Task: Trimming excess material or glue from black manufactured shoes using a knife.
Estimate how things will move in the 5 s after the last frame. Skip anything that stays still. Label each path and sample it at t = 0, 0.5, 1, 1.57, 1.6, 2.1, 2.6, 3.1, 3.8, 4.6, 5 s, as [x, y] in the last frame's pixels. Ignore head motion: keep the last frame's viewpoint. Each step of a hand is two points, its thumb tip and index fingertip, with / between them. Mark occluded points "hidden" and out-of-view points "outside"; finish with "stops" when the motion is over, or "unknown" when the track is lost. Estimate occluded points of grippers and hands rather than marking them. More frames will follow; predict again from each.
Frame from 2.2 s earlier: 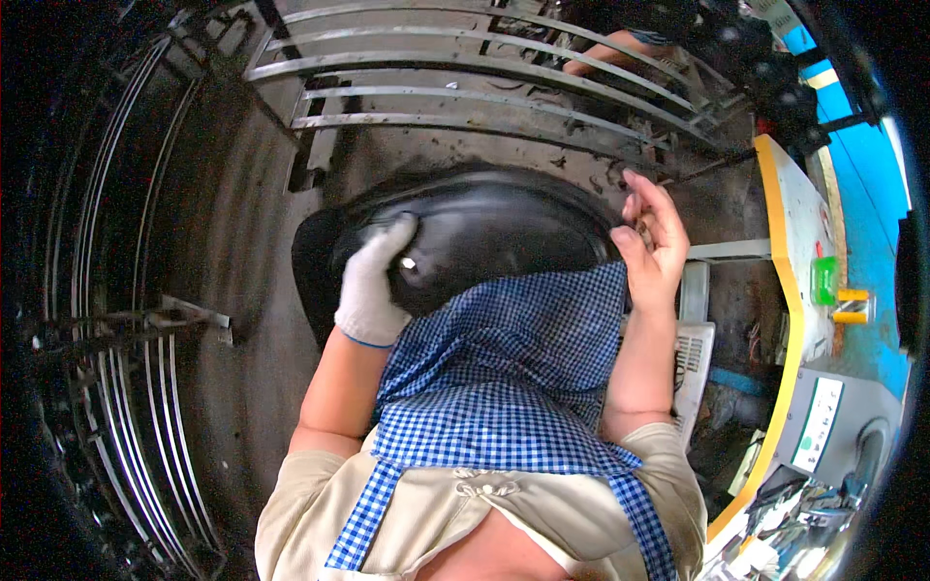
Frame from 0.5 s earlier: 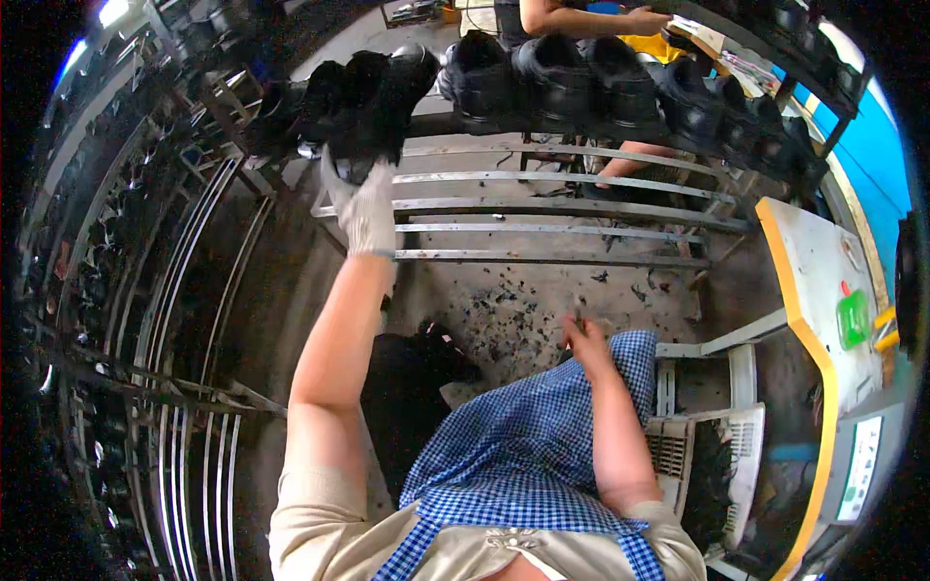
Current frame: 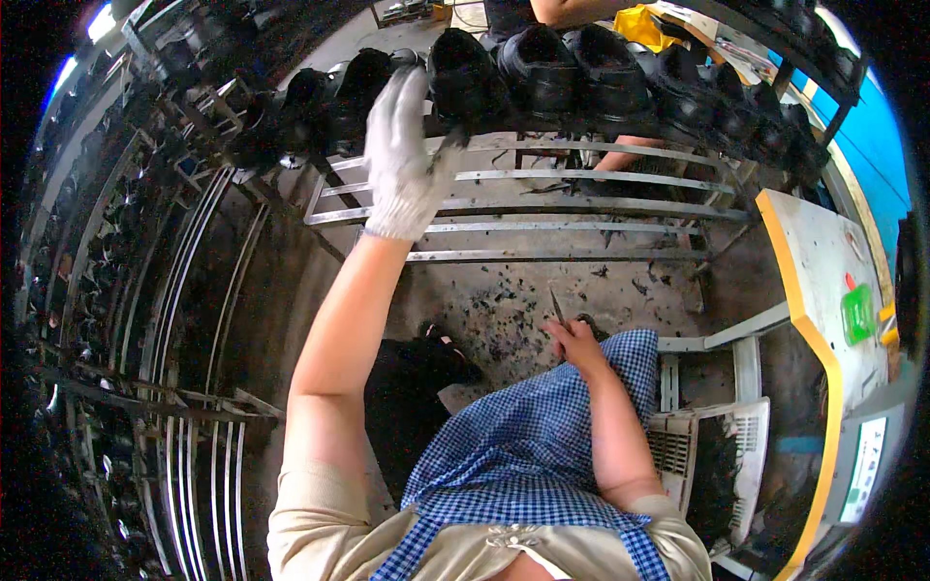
black leather shoe: [465, 78] [476, 183] [494, 330] [455, 416] [458, 416] [465, 431] [464, 431] [462, 434] [458, 432] [426, 369] [452, 378]
yellow-handled trimming knife: [559, 314] [557, 340] [564, 345] [574, 353] [572, 369] [510, 423] [509, 392] [505, 398] [513, 394] [555, 403] [588, 373]
left hand: [452, 133]/[420, 73] [514, 292]/[501, 270] [420, 341]/[388, 309] [460, 399]/[452, 332] [463, 404]/[458, 336] [486, 423]/[490, 360] [474, 417]/[470, 358] [477, 422]/[467, 364] [470, 420]/[464, 363] [328, 334]/[363, 305] [360, 328]/[388, 309]
right hand: [550, 324]/[545, 326] [557, 324]/[531, 324] [536, 401]/[524, 377] [546, 373]/[540, 357] [542, 376]/[535, 358] [542, 408]/[521, 395] [539, 403]/[505, 391] [529, 408]/[498, 396] [552, 406]/[526, 396] [540, 440]/[542, 369] [530, 452]/[547, 381]

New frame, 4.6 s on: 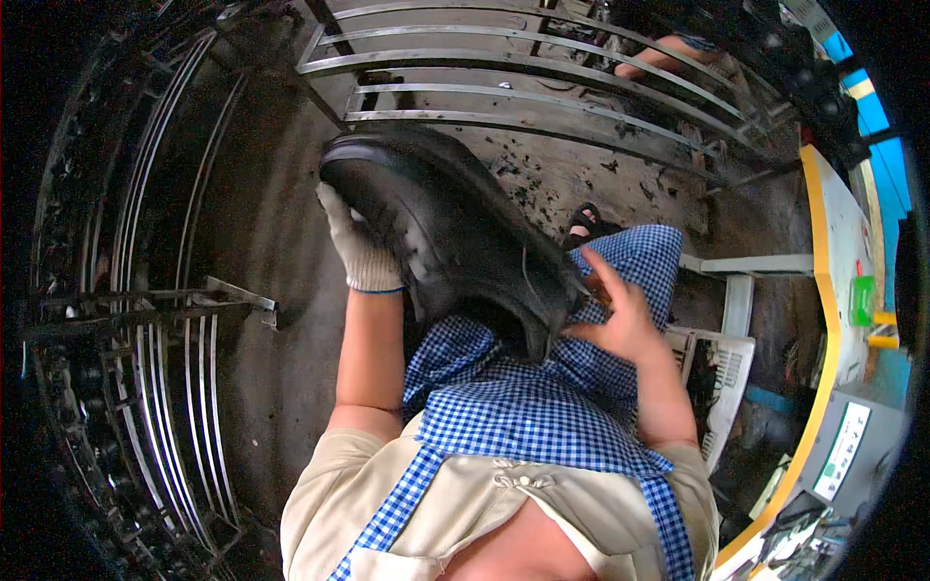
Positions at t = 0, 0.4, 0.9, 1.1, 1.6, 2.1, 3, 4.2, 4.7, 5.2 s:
black leather shoe: [453, 232] [489, 246] [546, 209] [582, 171] outside stops
black leather shoe: outside outside outside outside outside outside [495, 215] [522, 318] [506, 275] [537, 221]
yellow-handled trimming knife: [593, 290] [629, 263] [666, 233] [710, 246] outside [584, 114] [552, 355] [575, 314] [619, 277] [608, 256]
left hand: [326, 185]/[372, 151] [363, 181]/[397, 161] [399, 172]/[417, 171] [428, 180]/[448, 174] [437, 180]/[445, 172] [447, 180]/[452, 171] [474, 153]/[459, 120] [551, 308]/[561, 242] [492, 247]/[488, 180] [421, 184]/[442, 178]
right hand: [568, 332]/[584, 248] [560, 345]/[595, 263] [627, 262]/[623, 243] [646, 272]/[656, 226] outside outside [548, 363]/[545, 343] [600, 300]/[613, 279] [593, 284]/[614, 272] [567, 289]/[613, 213]

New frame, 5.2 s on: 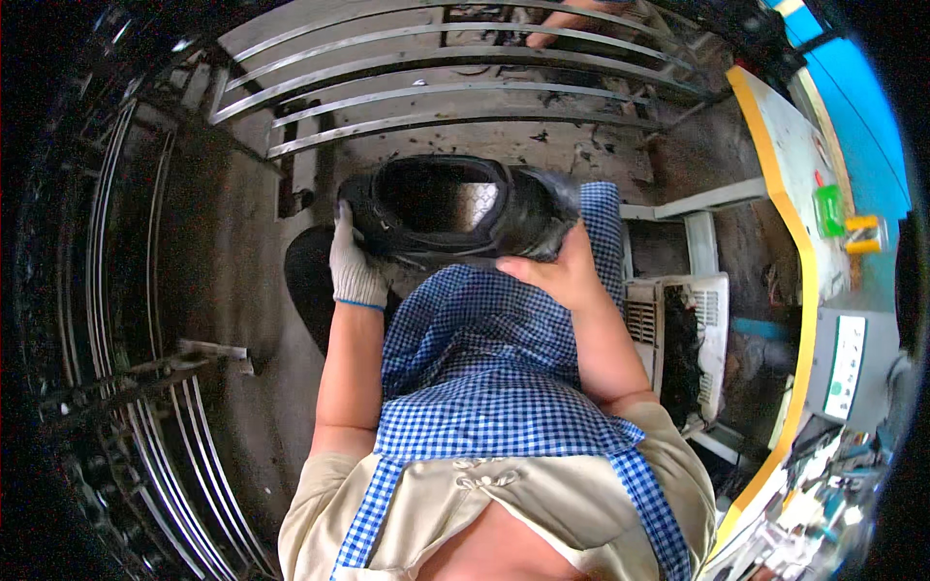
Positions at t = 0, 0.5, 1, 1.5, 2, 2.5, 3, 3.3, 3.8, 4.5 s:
black leather shoe: [458, 211] [461, 229] [435, 220] [450, 225] [440, 222] [412, 213] [438, 193] [510, 102] outside outside
yellow-handled trimming knife: [531, 229] [513, 210] [480, 236] [565, 171] [493, 220] [524, 267] [526, 171] [525, 105] [517, 0] hidden
left hand: [340, 202]/[360, 190] [467, 250]/[468, 227] [469, 265]/[463, 246] [466, 257]/[471, 238] [464, 258]/[466, 234] [417, 235]/[420, 218] [469, 305]/[472, 289] [419, 256]/[423, 223] [394, 217]/[399, 194] [398, 218]/[399, 201]
right hand: [497, 272]/[528, 183] [481, 265]/[509, 178] [502, 231]/[494, 217] [541, 196]/[531, 188] [489, 233]/[498, 211] [504, 279]/[512, 274] [513, 252]/[479, 253] [589, 189]/[540, 161] outside outside

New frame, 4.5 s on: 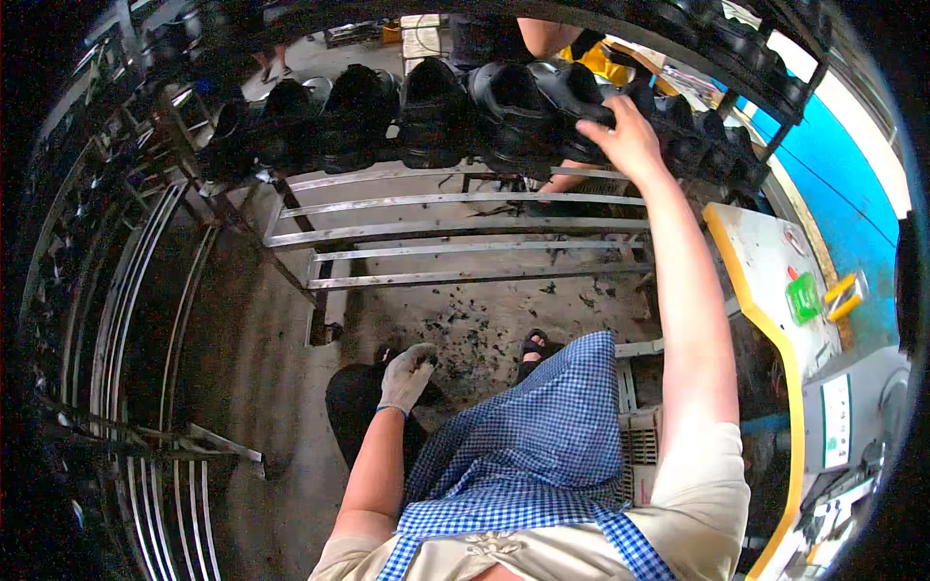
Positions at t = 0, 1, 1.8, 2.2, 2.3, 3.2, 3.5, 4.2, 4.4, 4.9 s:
black leather shoe: [575, 102] [490, 357] [511, 392] [508, 389] [502, 390] [480, 443] [485, 447] [436, 386] [440, 386] [496, 374]
yellow-handled trimming knife: hidden hidden hidden [562, 351] [561, 355] [516, 421] [514, 422] [556, 392] [545, 414] [550, 381]
left hand: [425, 364]/[427, 349] [456, 356]/[473, 343] [465, 428]/[485, 373] [481, 403]/[464, 358] [493, 394]/[462, 341] [506, 427]/[506, 382] [509, 433]/[507, 384] [365, 332]/[383, 320] [353, 335]/[386, 312] [427, 360]/[453, 348]
right hand: [581, 126]/[601, 103] [522, 434]/[544, 419] [573, 319]/[576, 298] [519, 378]/[537, 335] [514, 380]/[533, 338] [546, 403]/[548, 399] [542, 409]/[542, 400] [532, 406]/[537, 387] [522, 444]/[531, 372] [507, 425]/[555, 344]

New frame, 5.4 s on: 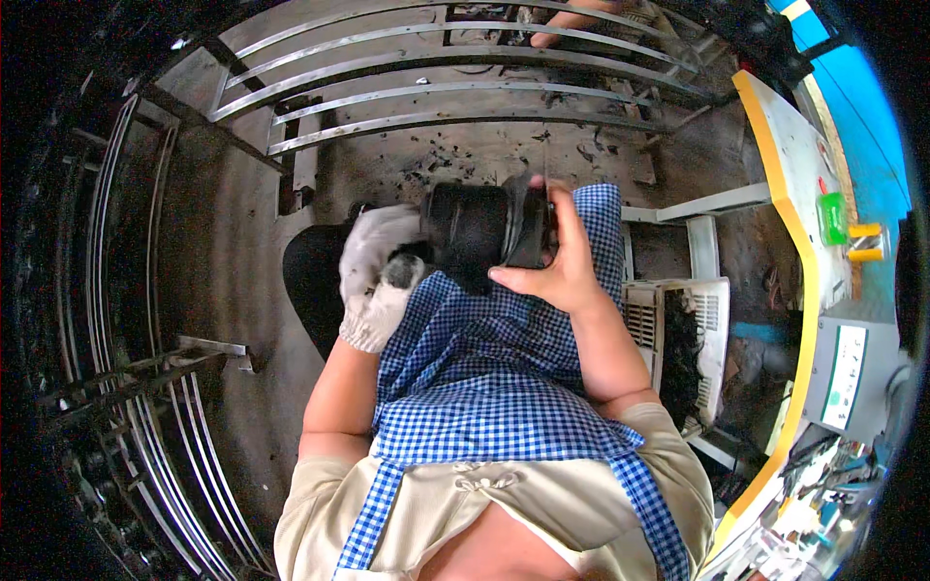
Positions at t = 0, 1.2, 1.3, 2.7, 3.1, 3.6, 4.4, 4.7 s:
black leather shoe: [482, 228] [431, 225] [438, 226] [403, 200] [411, 203] [414, 206] [423, 214] [420, 215]
yellow-handled trimming knife: [548, 189] [488, 218] [526, 220] [461, 196] [461, 194] [474, 216] stops
left hand: [414, 253]/[416, 224] [471, 265]/[466, 241] [469, 264]/[470, 239] [427, 238]/[420, 207] [426, 247]/[424, 209] [428, 242]/[423, 215] [439, 246]/[439, 221] [436, 246]/[433, 217]
right hand: [492, 277]/[528, 186] [498, 226]/[504, 212] [501, 225]/[509, 211] [513, 244]/[473, 208] [505, 236]/[464, 201] [519, 258]/[488, 227] [507, 244]/[484, 223] [515, 254]/[486, 228]

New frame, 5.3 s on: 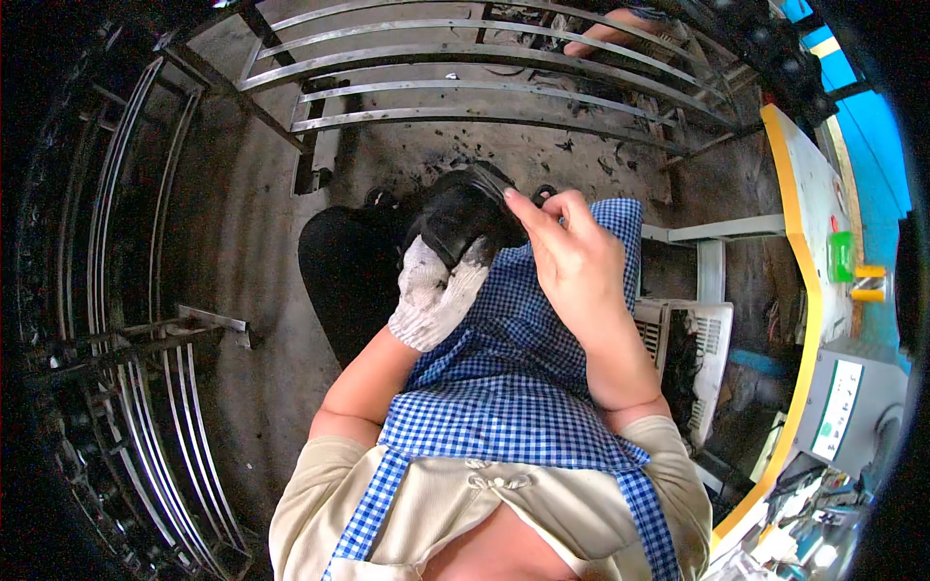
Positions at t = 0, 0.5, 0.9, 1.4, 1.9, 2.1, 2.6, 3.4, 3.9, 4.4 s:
black leather shoe: [465, 212] [435, 217] [443, 209] [465, 226] [454, 230] [457, 230] stops
yellow-handled trimming knife: [506, 196] [554, 237] [549, 250] [593, 225] [522, 231] [522, 220] [525, 230] [534, 222] [519, 210] [542, 205]
left hand: [486, 249]/[488, 219] [394, 203]/[395, 180] [372, 176]/[385, 153] [445, 272]/[462, 237] [451, 293]/[475, 245] [440, 291]/[474, 250] [454, 298]/[476, 248] [435, 297]/[463, 254] stops
right hand: [534, 232]/[514, 203] [520, 263]/[543, 203] [521, 272]/[544, 227] [561, 243]/[585, 196] [566, 258]/[530, 232] [567, 253]/[535, 224] [562, 250]/[541, 228] [571, 246]/[549, 230] [555, 238]/[533, 217] [564, 237]/[556, 215]

